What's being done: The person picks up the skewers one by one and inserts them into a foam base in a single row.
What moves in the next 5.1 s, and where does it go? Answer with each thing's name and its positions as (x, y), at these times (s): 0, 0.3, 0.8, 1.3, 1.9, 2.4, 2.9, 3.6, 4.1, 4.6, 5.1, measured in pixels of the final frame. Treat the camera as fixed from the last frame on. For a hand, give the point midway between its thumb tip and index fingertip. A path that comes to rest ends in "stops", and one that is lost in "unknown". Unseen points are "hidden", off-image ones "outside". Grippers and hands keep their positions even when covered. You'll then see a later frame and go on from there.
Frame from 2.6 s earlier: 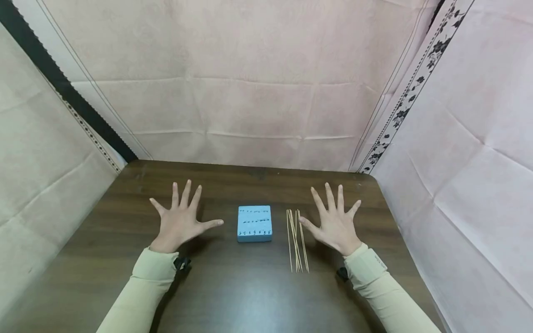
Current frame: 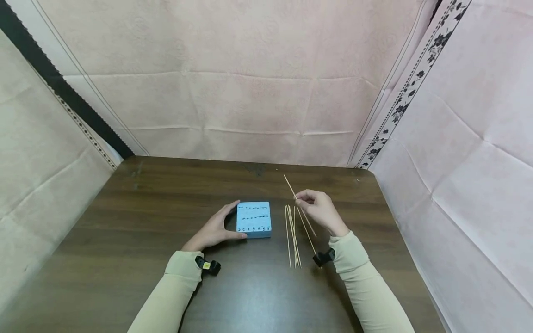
thin wooden skewer: (300, 205) (276, 192) (247, 200) (240, 209) stops
thin wooden skewer: (309, 238) (309, 238) (309, 238) (309, 238) (309, 238) (309, 238) (309, 238) (313, 232) (324, 221) (322, 219) (319, 219)
right hand: (293, 200) (273, 192) (245, 200) (237, 211) (236, 218) (241, 215) (277, 210) (306, 224) (322, 218) (318, 216) (314, 210)

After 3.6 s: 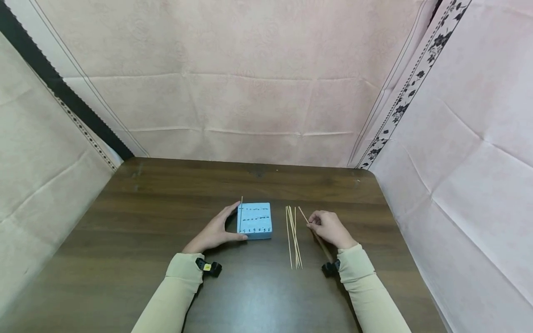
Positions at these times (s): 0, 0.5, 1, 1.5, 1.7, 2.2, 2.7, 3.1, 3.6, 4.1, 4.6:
thin wooden skewer: (315, 233) (326, 222) (324, 220) (321, 220) (319, 222) (304, 214) (270, 198) (253, 206) (253, 205) (246, 210) (245, 213)
right hand: (307, 224) (323, 219) (319, 216) (315, 211) (311, 211) (300, 205) (269, 198) (253, 204) (252, 203) (244, 211) (242, 214)

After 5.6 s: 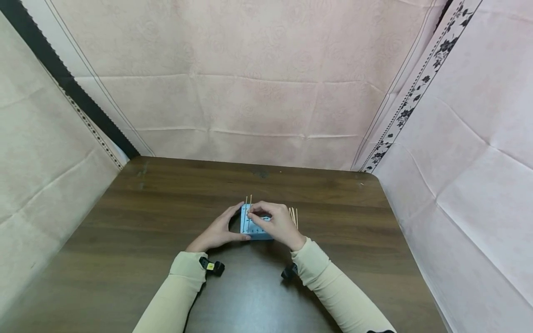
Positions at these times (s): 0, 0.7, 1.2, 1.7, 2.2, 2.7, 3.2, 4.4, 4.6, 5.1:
thin wooden skewer: (298, 239) (298, 239) (298, 239) (298, 239) (298, 239) (298, 238) (308, 234) (317, 223) (311, 217) (293, 204)
right hand: (246, 216) (247, 215) (268, 207) (299, 210) (300, 226) (299, 225) (304, 224) (308, 213) (304, 208) (289, 201)

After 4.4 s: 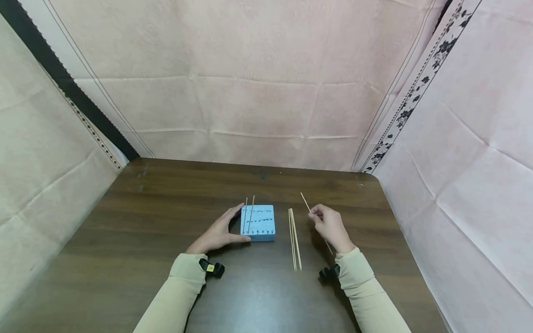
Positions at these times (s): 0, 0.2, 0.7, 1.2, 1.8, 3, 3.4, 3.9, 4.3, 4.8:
thin wooden skewer: (317, 224) (311, 218) (293, 205) (274, 204) (257, 205) (255, 214) stops
right hand: (308, 214) (304, 209) (289, 202) (270, 201) (254, 204) (251, 218) (250, 218) (251, 218) (256, 215) (276, 210)

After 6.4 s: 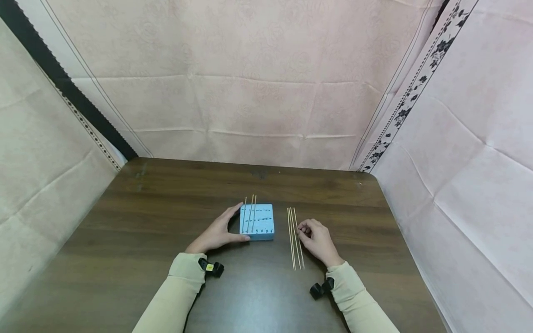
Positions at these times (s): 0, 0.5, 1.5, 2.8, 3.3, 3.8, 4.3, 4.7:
thin wooden skewer: (299, 238) (312, 228) (314, 222) (284, 206) (266, 207) (258, 216) stops
right hand: (297, 231) (307, 226) (310, 221) (280, 207) (265, 208) (255, 218) stops

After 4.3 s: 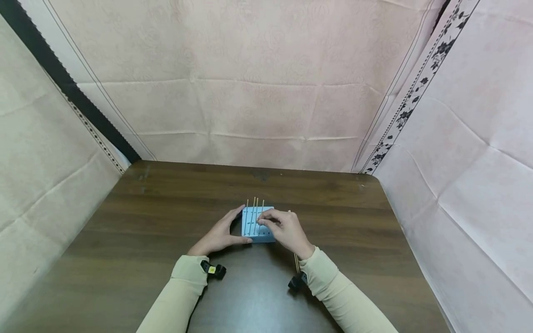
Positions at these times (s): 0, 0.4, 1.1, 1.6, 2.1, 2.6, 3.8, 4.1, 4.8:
thin wooden skewer: (300, 246) (300, 246) (300, 246) (300, 246) (300, 246) (298, 241) (321, 233) (321, 230) (324, 226)
right hand: (257, 222) (257, 221) (268, 216) (284, 213) (296, 218) (298, 232) (315, 228) (317, 227) (318, 222)

